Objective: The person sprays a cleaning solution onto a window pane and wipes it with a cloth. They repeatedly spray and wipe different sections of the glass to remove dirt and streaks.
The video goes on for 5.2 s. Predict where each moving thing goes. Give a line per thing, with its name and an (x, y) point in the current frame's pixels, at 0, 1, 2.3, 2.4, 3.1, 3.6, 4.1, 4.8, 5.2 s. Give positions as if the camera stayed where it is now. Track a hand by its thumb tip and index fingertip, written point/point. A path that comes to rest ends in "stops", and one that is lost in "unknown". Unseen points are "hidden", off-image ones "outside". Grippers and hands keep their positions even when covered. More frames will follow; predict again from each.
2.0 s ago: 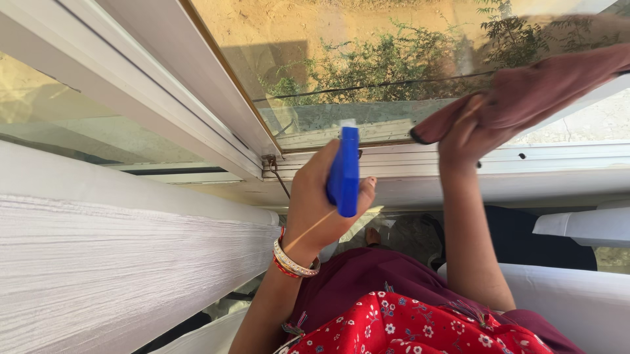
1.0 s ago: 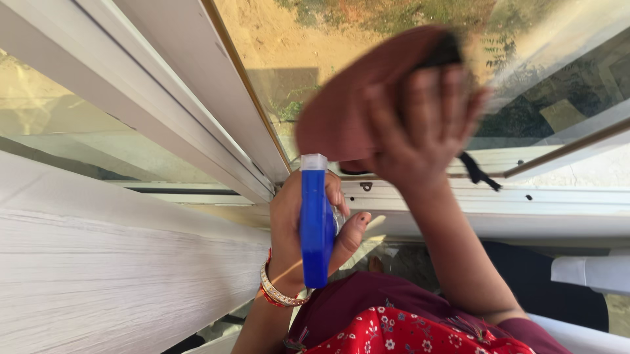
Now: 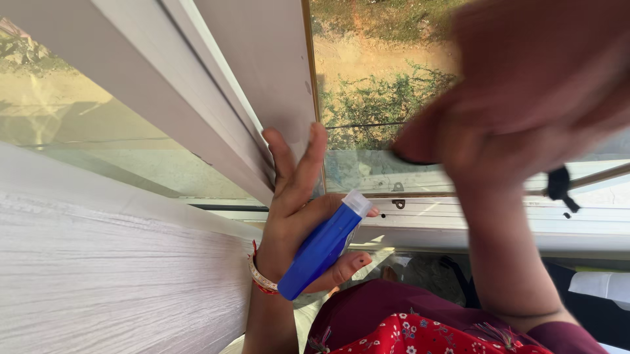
clear spray bottle with blue trigger head: (321, 250) (379, 247) (375, 204) (374, 204) (373, 206) (366, 216) (327, 232) (379, 177) (387, 174)
reddish-brown cloth with black trim: (522, 79) (367, 169) (602, 162) outside (480, 116) (434, 44) (332, 85) outside outside
left hand: (372, 251)/(367, 207) (405, 252)/(408, 222) (400, 198)/(390, 171) (401, 200)/(393, 173) (402, 205)/(398, 161) (391, 210)/(380, 176) (356, 222)/(347, 189) (399, 173)/(389, 146) (412, 168)/(409, 137)
right hand: (506, 73)/(506, 58) (342, 194)/(332, 172) (527, 173)/(610, 175) (569, 159)/outside (420, 151)/(481, 97) (390, 73)/outside (316, 136)/(311, 68) outside outside

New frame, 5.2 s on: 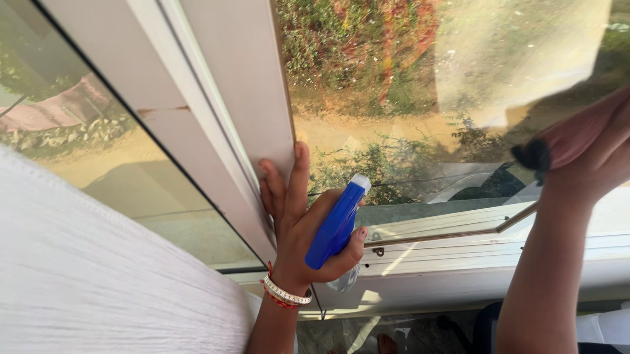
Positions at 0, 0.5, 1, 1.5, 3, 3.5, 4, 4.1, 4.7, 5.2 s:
clear spray bottle with blue trigger head: (338, 234) (345, 243) (303, 248) (296, 260) (294, 262) (283, 287) (299, 270) (302, 272) (288, 296) (294, 273)
reddish-brown cloth with black trim: (581, 133) (560, 163) (417, 179) (562, 144) hidden (252, 182) (269, 167) (263, 155) (533, 68) (628, 88)
left hand: (358, 227)/(353, 200) (357, 237)/(356, 208) (307, 232)/(304, 203) (297, 244)/(296, 218) (291, 251)/(292, 224) (300, 284)/(292, 251) (311, 246)/(303, 221) (315, 246)/(308, 221) (309, 263)/(316, 238) (317, 242)/(319, 221)
right hand: (594, 106)/(628, 83) (505, 176)/(594, 167) (399, 200)/(411, 166) (515, 164)/(612, 140) unknown

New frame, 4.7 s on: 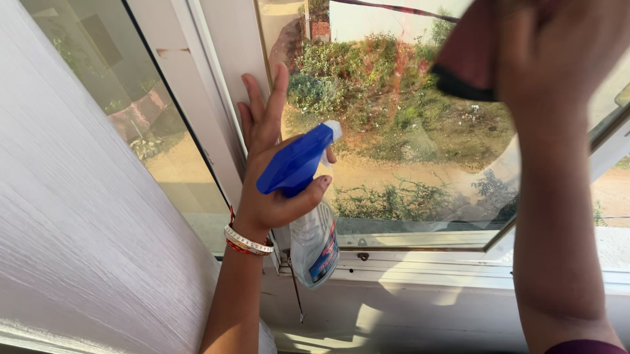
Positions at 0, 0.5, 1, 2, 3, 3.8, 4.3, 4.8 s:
clear spray bottle with blue trigger head: (307, 205) (312, 194) (313, 200) (313, 206) (277, 212) (297, 220) stops
reddish-brown cloth with black trim: (492, 44) (572, 65) (527, 152) (485, 97) (311, 118) (350, 189) (434, 151) (520, 138)
left hand: (325, 179)/(331, 162) (331, 170)/(333, 155) (331, 172)/(333, 160) (333, 184)/(333, 163) (294, 186)/(290, 164) (317, 195)/(314, 180) (321, 199)/(312, 186) (322, 194)/(312, 183)
right hand: (530, 23)/(542, 21) (572, 57)/outside (488, 146)/(581, 125) (416, 104)/(469, 43) (268, 133)/(248, 91) (316, 207)/(307, 192) (392, 170)/(397, 122) (494, 140)/(556, 96)

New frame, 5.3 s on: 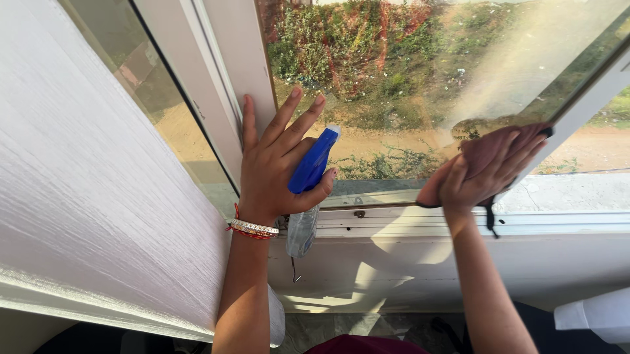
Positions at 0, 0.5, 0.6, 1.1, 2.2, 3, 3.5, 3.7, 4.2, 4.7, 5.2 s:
clear spray bottle with blue trigger head: (308, 191) (308, 194) (307, 195) (302, 209) (297, 213) (296, 210) (297, 214) (294, 215) (296, 215) (299, 210) (295, 209)
reddish-brown cloth with black trim: (484, 162) (437, 167) (426, 162) (347, 151) (344, 202) (348, 203) (345, 217) (349, 219) (369, 222) (390, 215) (379, 187)
left hand: (331, 166)/(319, 159) (332, 171)/(321, 160) (332, 175)/(321, 163) (318, 194)/(327, 165) (318, 191)/(320, 173) (319, 182)/(320, 164) (322, 189)/(320, 169) (320, 190)/(316, 172) (320, 190)/(315, 173) (320, 185)/(314, 171) (316, 181)/(310, 170)
right hand: (467, 159)/(514, 131) (411, 160)/(455, 137) (392, 157)/(438, 130) (317, 164)/(320, 130) (306, 222)/(295, 201) (320, 239)/(306, 214) (340, 245)/(318, 216) (348, 249)/(328, 219) (367, 246)/(356, 223) (383, 240)/(374, 217) (354, 203)/(358, 172)

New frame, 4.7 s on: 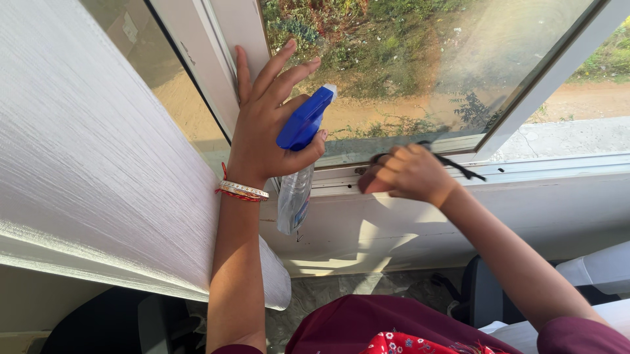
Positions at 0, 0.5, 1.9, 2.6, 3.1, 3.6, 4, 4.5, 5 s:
clear spray bottle with blue trigger head: (300, 159) (297, 158) (309, 155) (313, 156) (307, 159) (312, 156) (310, 157) (316, 160) (318, 162)
reddish-brown cloth with black trim: (392, 171) (380, 143) (488, 68) (378, 140) (511, 76) (446, 51) (395, 86) (476, 93) (482, 99)
left hand: (321, 132)/(314, 119) (317, 128)/(311, 118) (332, 131)/(318, 126) (334, 134)/(321, 131) (329, 133)/(314, 131) (332, 134)/(318, 131) (331, 141)/(315, 133) (336, 142)/(320, 138) (339, 144)/(329, 132)
right hand: (386, 196)/(376, 174) (356, 161)/(359, 128) (451, 76)/(503, 49) (367, 158)/(355, 133) (493, 83)/(546, 46) (416, 59)/(473, 9) (369, 116)/(374, 65) (446, 125)/(470, 76) (450, 132)/(476, 86)

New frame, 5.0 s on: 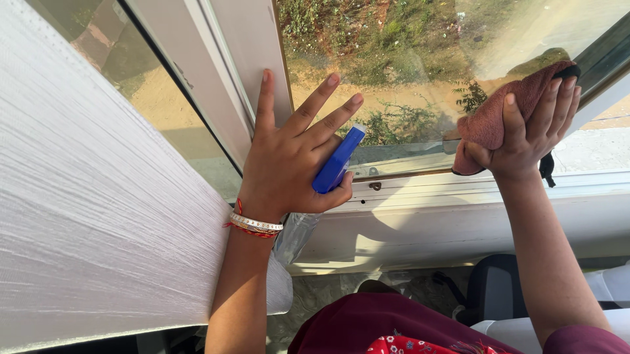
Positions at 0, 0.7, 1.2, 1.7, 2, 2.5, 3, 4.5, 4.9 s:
clear spray bottle with blue trigger head: (325, 187) (327, 193) (319, 199) (327, 203) (331, 199) (323, 197) (305, 191) (283, 194) (286, 193)
reddish-brown cloth with black trim: (512, 113) (511, 91) (513, 71) (549, 89) (487, 39) (314, 88) (320, 136) (475, 12) (548, 31)
left hand: (350, 169)/(338, 152) (348, 176)/(340, 160) (343, 187)/(321, 178) (353, 189)/(335, 179) (357, 186)/(346, 168) (342, 194)/(342, 159) (322, 190)/(315, 153) (290, 178)/(295, 129) (291, 175)/(294, 138)
right hand: (471, 146)/(506, 97) (457, 107)/(529, 57) (473, 92)/(547, 35) (561, 61)/(598, 33) (459, 39)/outside (302, 101)/(285, 61) (296, 170)/(286, 144) outside (580, 6)/outside

